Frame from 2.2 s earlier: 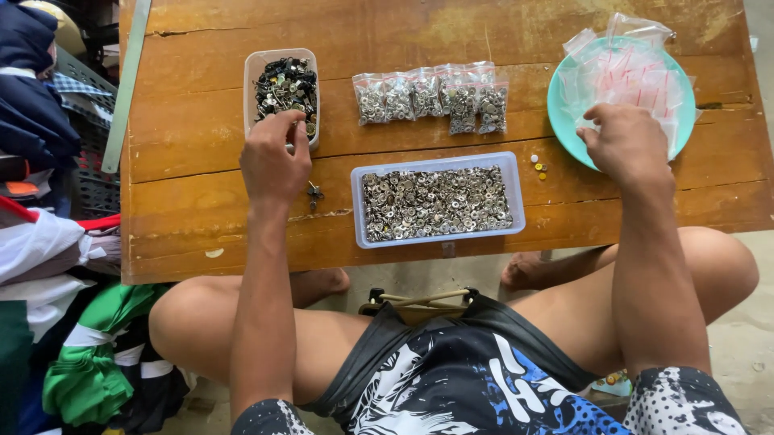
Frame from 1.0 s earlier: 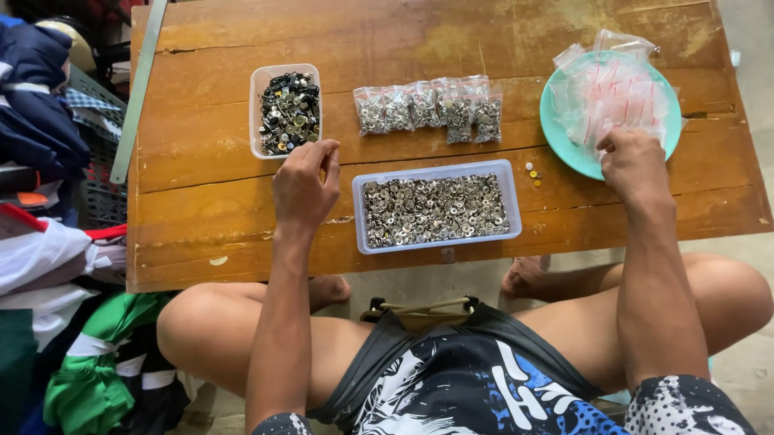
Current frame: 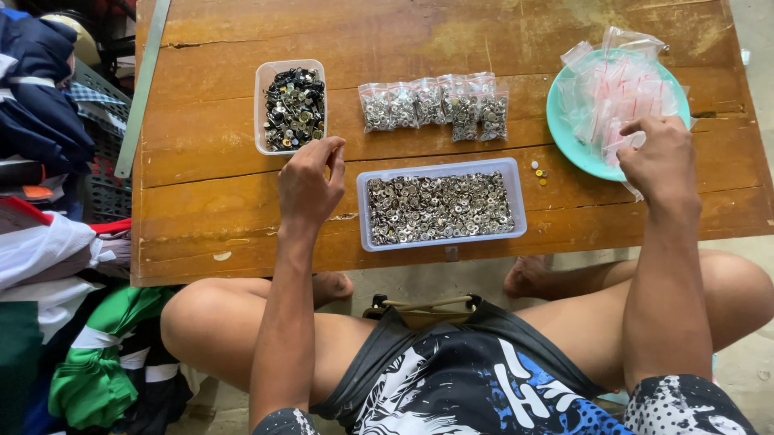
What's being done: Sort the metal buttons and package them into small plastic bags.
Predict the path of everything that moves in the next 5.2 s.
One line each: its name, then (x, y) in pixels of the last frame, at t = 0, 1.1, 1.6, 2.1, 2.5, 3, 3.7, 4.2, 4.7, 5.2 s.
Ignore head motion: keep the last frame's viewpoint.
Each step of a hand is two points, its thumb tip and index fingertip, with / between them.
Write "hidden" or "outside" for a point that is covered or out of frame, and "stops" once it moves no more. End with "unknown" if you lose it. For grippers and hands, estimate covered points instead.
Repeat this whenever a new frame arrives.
small clear zip bag: (625, 144) (527, 143) (437, 193) (435, 192) (439, 193) (436, 200) (436, 201) (438, 207) stops
small clear zip bag: (634, 190) (649, 183) stops
left hand: (339, 153)/(341, 143) (383, 172)/(389, 166) (444, 205)/(440, 178) (441, 202)/(431, 176) (442, 204)/(438, 202) (433, 209)/(426, 207) (430, 207)/(429, 208) (441, 211)/(433, 214) (455, 229)/(449, 172) (458, 226)/(453, 185)
right hand: (632, 151)/(621, 133) (541, 145)/(536, 141) (443, 209)/(443, 208) (449, 203)/(446, 209) (440, 208)/(445, 211) (440, 214)/(447, 219) (440, 209)/(444, 218) (441, 207)/(443, 201) (444, 198)/(449, 211) (443, 205)/(443, 211)

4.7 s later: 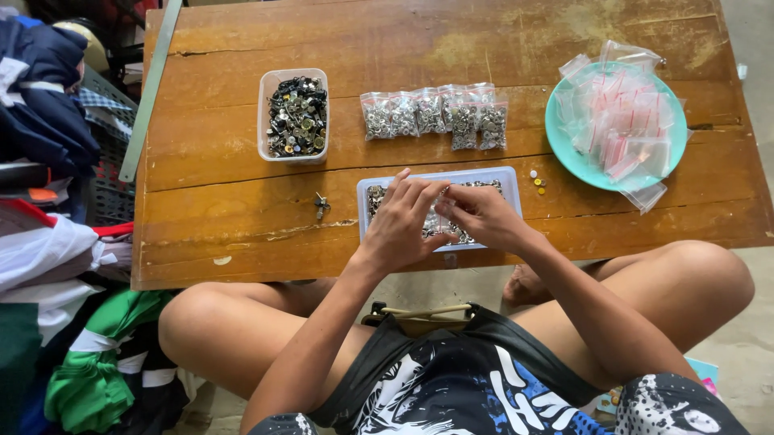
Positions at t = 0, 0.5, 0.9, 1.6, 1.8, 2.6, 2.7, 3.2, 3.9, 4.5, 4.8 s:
small clear zip bag: (437, 217) (442, 217) (445, 220) (442, 197) (442, 198) (449, 212) (446, 212) (445, 202) (440, 200) (440, 216) (436, 215)
left hand: (455, 237)/(449, 181) (458, 234)/(453, 194) (465, 240)/(461, 197) (421, 191)/(413, 181) (437, 206)/(427, 182) (435, 202)/(431, 198) (436, 201)/(432, 199) (432, 202)/(426, 189) (419, 189)/(418, 173) (461, 229)/(454, 182) (448, 234)/(448, 191)
right hand: (444, 206)/(448, 219) (443, 213)/(443, 219) (443, 216)/(444, 226) (451, 200)/(444, 198) (453, 200)/(447, 195) (443, 217)/(438, 197) (444, 211)/(437, 202) (450, 199)/(445, 198) (453, 195)/(446, 193) (439, 206)/(440, 207) (445, 209)/(451, 217)

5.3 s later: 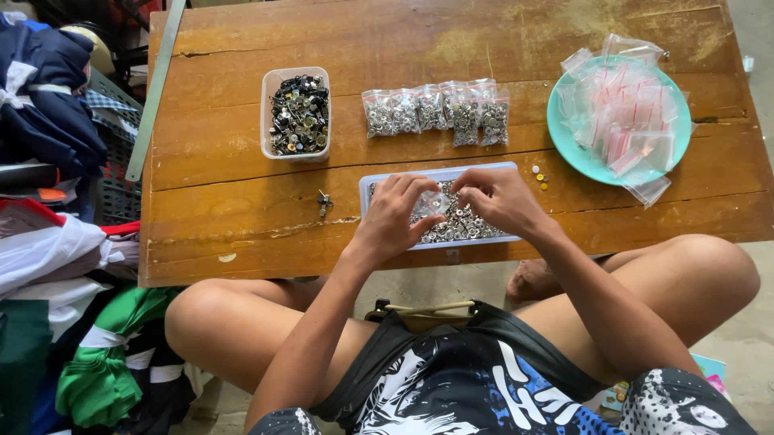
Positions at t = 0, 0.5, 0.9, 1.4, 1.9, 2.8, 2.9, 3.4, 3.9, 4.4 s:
right hand: (463, 192)/(450, 192) (454, 215)/(450, 205) (458, 205)/(451, 205) (456, 207)/(450, 205) (453, 202)/(446, 199) (463, 202)/(443, 193) (460, 204)/(444, 193) (458, 202)/(443, 195) (449, 198)/(444, 188) (452, 190)/(447, 173)

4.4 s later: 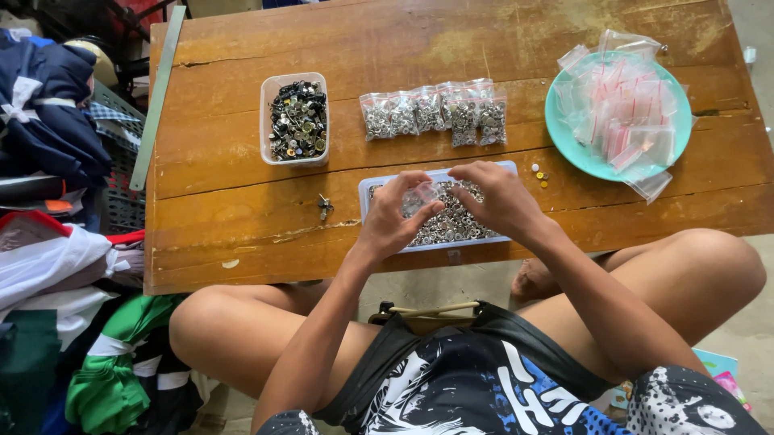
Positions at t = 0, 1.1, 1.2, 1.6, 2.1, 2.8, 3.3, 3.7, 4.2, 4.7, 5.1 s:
right hand: (453, 190)/(448, 173) (455, 205)/(449, 205) (455, 205)/(447, 204) (469, 191)/(450, 185) (455, 196)/(440, 181) (448, 198)/(440, 186) (450, 187)/(444, 177) (464, 177)/(451, 172) (448, 210)/(452, 209) (453, 200)/(449, 198) (454, 190)/(445, 185)

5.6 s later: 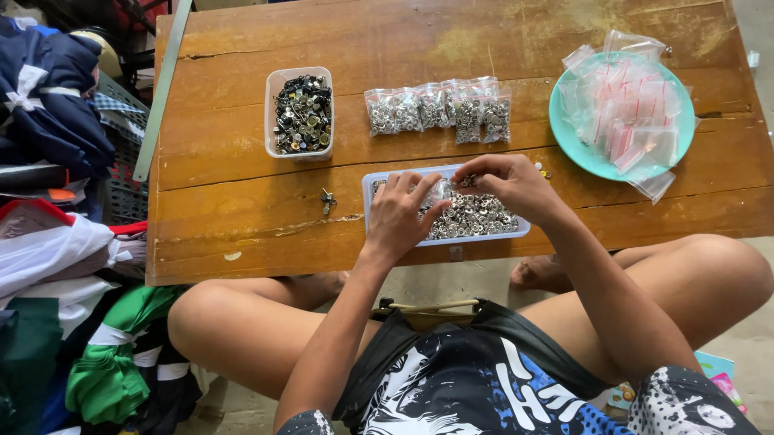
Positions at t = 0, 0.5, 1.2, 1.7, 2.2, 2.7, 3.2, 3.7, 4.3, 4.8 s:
small clear zip bag: (435, 193) (433, 197) (437, 201) (430, 194) (417, 192) (427, 193) stops
pinch of silver metal buttons: hidden hidden hidden hidden hidden hidden (462, 199) (465, 180) (448, 184) hidden
left hand: (447, 202)/(439, 176) (447, 205)/(439, 180) (449, 206)/(439, 179) (443, 200)/(436, 171) (434, 197)/(422, 170) (446, 204)/(434, 181) (444, 202)/(432, 177) (446, 205)/(434, 180) (446, 206)/(438, 186) (444, 200)/(434, 190)
right hand: (473, 180)/(455, 171) (465, 186)/(450, 175) (453, 195)/(449, 178) (470, 170)/(461, 162) (440, 207)/(439, 200) (459, 196)/(452, 192) (469, 195)/(452, 195) (484, 179)/(457, 167) (459, 189)/(446, 169) (459, 193)/(452, 177)

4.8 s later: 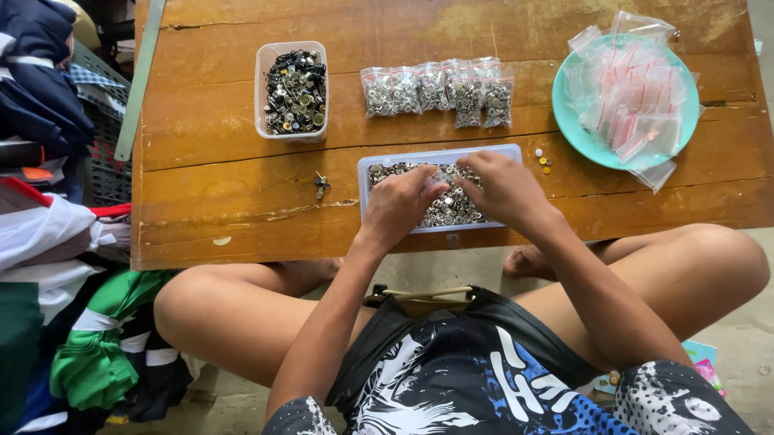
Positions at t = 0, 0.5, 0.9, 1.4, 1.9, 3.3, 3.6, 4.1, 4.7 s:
right hand: (461, 181)/(455, 163) (457, 187)/(453, 181) (459, 187)/(455, 185) (459, 174)/(453, 168) (472, 179)/(449, 165) (455, 178)/(443, 165) (459, 176)/(445, 168) (451, 177)/(443, 166) (460, 185)/(452, 167)

